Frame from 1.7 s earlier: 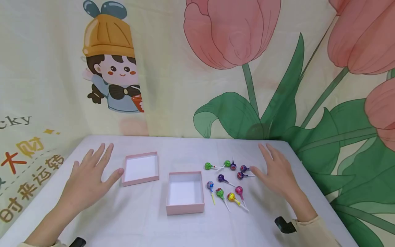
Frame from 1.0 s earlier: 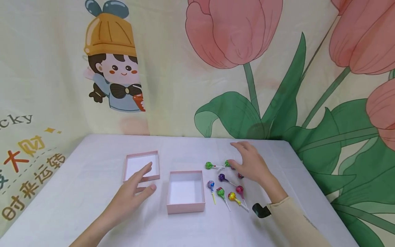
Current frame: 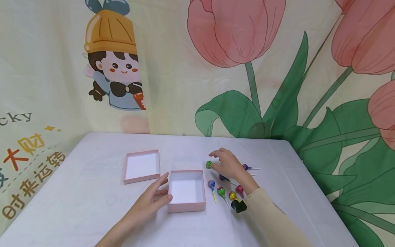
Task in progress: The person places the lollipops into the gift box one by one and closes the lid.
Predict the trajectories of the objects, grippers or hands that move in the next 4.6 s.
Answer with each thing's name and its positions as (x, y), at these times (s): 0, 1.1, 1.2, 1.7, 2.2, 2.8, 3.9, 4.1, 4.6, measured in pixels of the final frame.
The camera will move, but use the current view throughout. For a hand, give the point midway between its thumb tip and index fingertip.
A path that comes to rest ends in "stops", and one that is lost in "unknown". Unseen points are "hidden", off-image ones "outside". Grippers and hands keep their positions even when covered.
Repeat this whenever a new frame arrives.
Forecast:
green lollipop: (209, 165) (209, 164) (209, 164) (209, 163) (203, 160) (187, 166) (177, 179) stops
right hand: (199, 160) (197, 164) (198, 164) (197, 163) (192, 160) (177, 166) (167, 180) stops

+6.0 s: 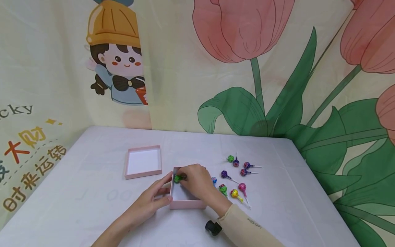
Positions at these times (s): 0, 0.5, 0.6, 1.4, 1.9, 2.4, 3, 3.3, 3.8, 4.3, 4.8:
green lollipop: (231, 158) (231, 158) (231, 158) (231, 158) (229, 160) (230, 158) (224, 159) (217, 161) (212, 162) (207, 157) (192, 160)
right hand: (169, 176) (186, 164) (193, 160) (220, 151) (217, 154) (216, 158) (211, 159) (205, 160) (201, 162) (197, 157) (183, 162)

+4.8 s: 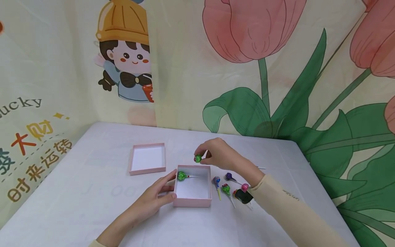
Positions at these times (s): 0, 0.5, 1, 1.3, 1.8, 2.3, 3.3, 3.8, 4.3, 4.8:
green lollipop: (197, 158) (189, 167) (185, 175) (182, 178) (181, 180) (181, 183) stops
right hand: (188, 160) (179, 168) (175, 175) (173, 178) (171, 179) (171, 182) (172, 180) (177, 176) (204, 159) (221, 162)

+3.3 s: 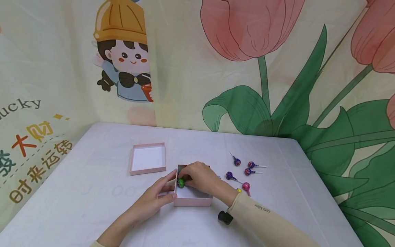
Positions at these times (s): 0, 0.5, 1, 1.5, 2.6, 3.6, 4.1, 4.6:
purple lollipop: (237, 162) (237, 162) (237, 162) (237, 162) (239, 161) (232, 153) (208, 164) (189, 175)
right hand: (172, 180) (177, 176) (204, 158) (221, 161) (227, 163) (221, 156) (197, 165) (179, 175)

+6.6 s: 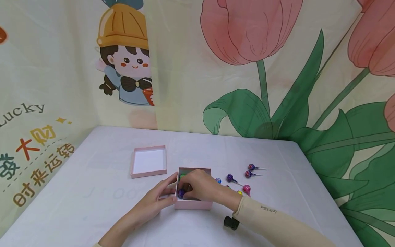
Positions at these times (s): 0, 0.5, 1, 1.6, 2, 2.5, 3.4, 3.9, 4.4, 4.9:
purple lollipop: (230, 178) (230, 178) (230, 178) (230, 178) (230, 178) (230, 178) (227, 171) (216, 168) (200, 173) (190, 181)
right hand: (172, 191) (172, 191) (177, 184) (209, 165) (218, 170) (217, 176) (214, 171) (204, 169) (189, 173) (180, 181)

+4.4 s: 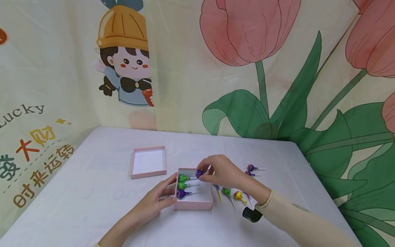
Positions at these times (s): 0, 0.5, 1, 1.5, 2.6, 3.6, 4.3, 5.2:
purple lollipop: (199, 174) (190, 181) (185, 189) (182, 195) (180, 198) stops
right hand: (189, 173) (180, 181) (175, 189) (172, 194) (171, 198) (195, 174) (225, 159) (239, 163)

